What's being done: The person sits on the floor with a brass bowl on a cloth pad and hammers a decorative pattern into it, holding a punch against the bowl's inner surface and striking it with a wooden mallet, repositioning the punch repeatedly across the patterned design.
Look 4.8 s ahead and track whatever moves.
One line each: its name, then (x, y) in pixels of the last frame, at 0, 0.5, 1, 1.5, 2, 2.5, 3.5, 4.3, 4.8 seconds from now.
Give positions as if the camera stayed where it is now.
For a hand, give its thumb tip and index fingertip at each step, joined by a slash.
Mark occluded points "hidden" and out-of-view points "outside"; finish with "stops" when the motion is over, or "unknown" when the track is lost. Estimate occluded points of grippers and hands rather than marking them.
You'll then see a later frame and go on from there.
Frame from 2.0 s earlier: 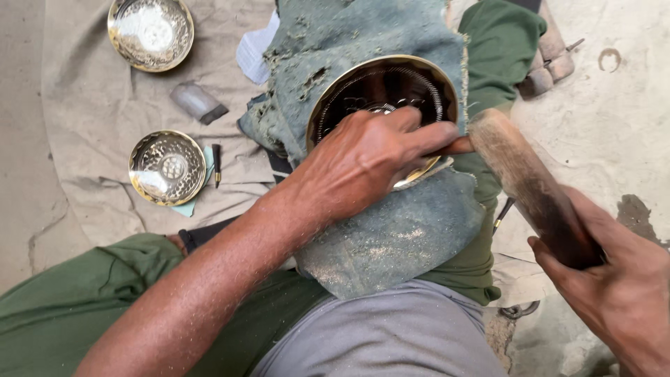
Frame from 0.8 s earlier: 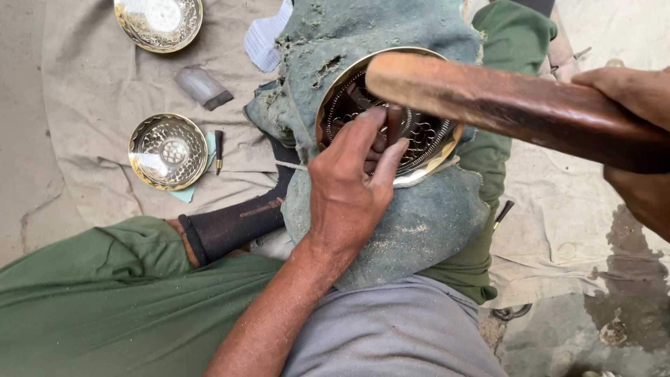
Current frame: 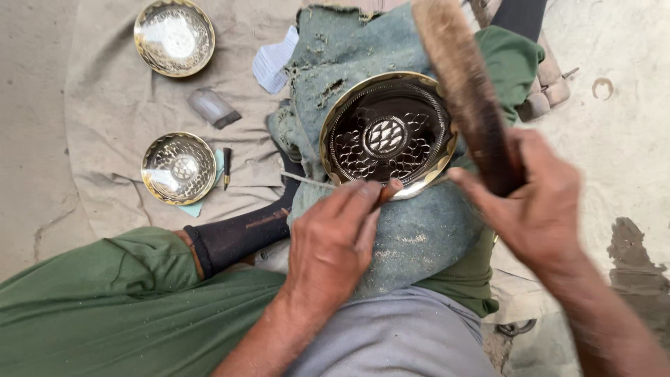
wooden mallet: (471, 96) (393, 109) (619, 156) (597, 160) (554, 216) (597, 285) (595, 266) (617, 98) (494, 90)
small brown punch: (384, 195) (398, 186) (431, 144) (432, 130) (463, 160) (464, 192) (472, 179) (417, 136) (386, 142)
left hand: (377, 210)/(381, 181) (378, 204)/(385, 175) (428, 169)/(435, 128) (431, 159)/(429, 106) (447, 164)/(480, 147) (473, 209)/(451, 193) (462, 165)/(490, 171) (418, 156)/(412, 115) (402, 153)/(383, 136)
right hand: (452, 172)/(489, 142) (454, 151)/(459, 116) (546, 221)/(569, 186) (555, 241)/(584, 216) (544, 265)/(572, 245) (502, 273)/(528, 269) (501, 269)/(522, 264) (549, 180)/(574, 133) (537, 150)/(561, 95)

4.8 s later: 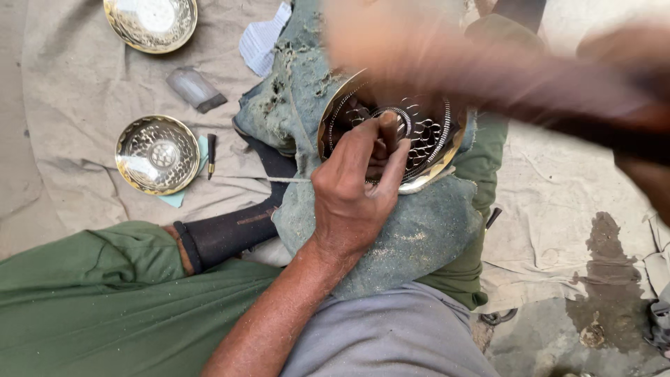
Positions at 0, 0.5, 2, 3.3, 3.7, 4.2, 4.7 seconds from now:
wooden mallet: (502, 82) (616, 187) (549, 228) (615, 198) (525, 133) (483, 123) (487, 117)
small brown punch: (388, 134) (453, 145) (469, 173) (452, 143) (418, 128) (373, 142) (361, 140)
left hand: (404, 146)/(385, 127) (431, 154)/(470, 125) (479, 175)/(470, 160) (425, 138)/(462, 120) (413, 148)/(415, 109) (393, 141)/(374, 119) (388, 142)/(365, 132)
right hand: (543, 147)/(572, 91) (572, 204)/(574, 194) (491, 245)/(509, 241) (523, 216)/(560, 180) (552, 178)/(569, 158) (543, 151)/(551, 89) (566, 164)/(573, 96)

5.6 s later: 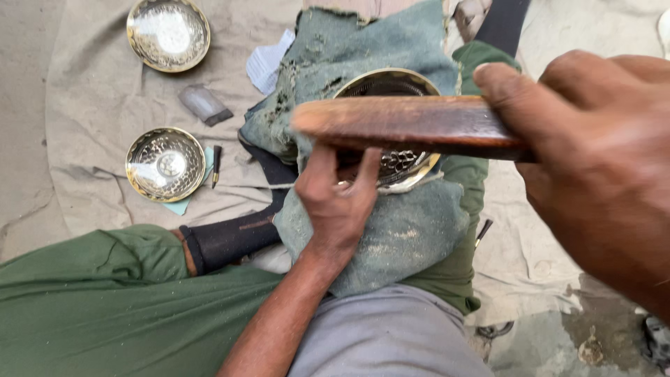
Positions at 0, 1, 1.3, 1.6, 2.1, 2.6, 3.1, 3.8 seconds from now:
wooden mallet: (419, 126) (472, 122) (476, 108) (423, 116) (547, 87) (576, 172) (547, 186) (507, 198)
small brown punch: (349, 159) (370, 145) (380, 139) (356, 149) (371, 136) (446, 151) (454, 167) (438, 169)
left hand: (376, 148)/(355, 138) (390, 146)/(375, 123) (392, 151)/(382, 129) (380, 150)/(358, 146) (395, 151)/(385, 124) (426, 166)/(459, 134) (436, 166)/(452, 155) (427, 164)/(439, 156)
right hand: (528, 145)/(509, 79) (542, 155)/(549, 119) (548, 157)/(562, 127) (502, 131)/(494, 60) (497, 155)/(512, 141) (509, 229)/(519, 212) (517, 218)/(527, 202) (507, 236)/(518, 222)

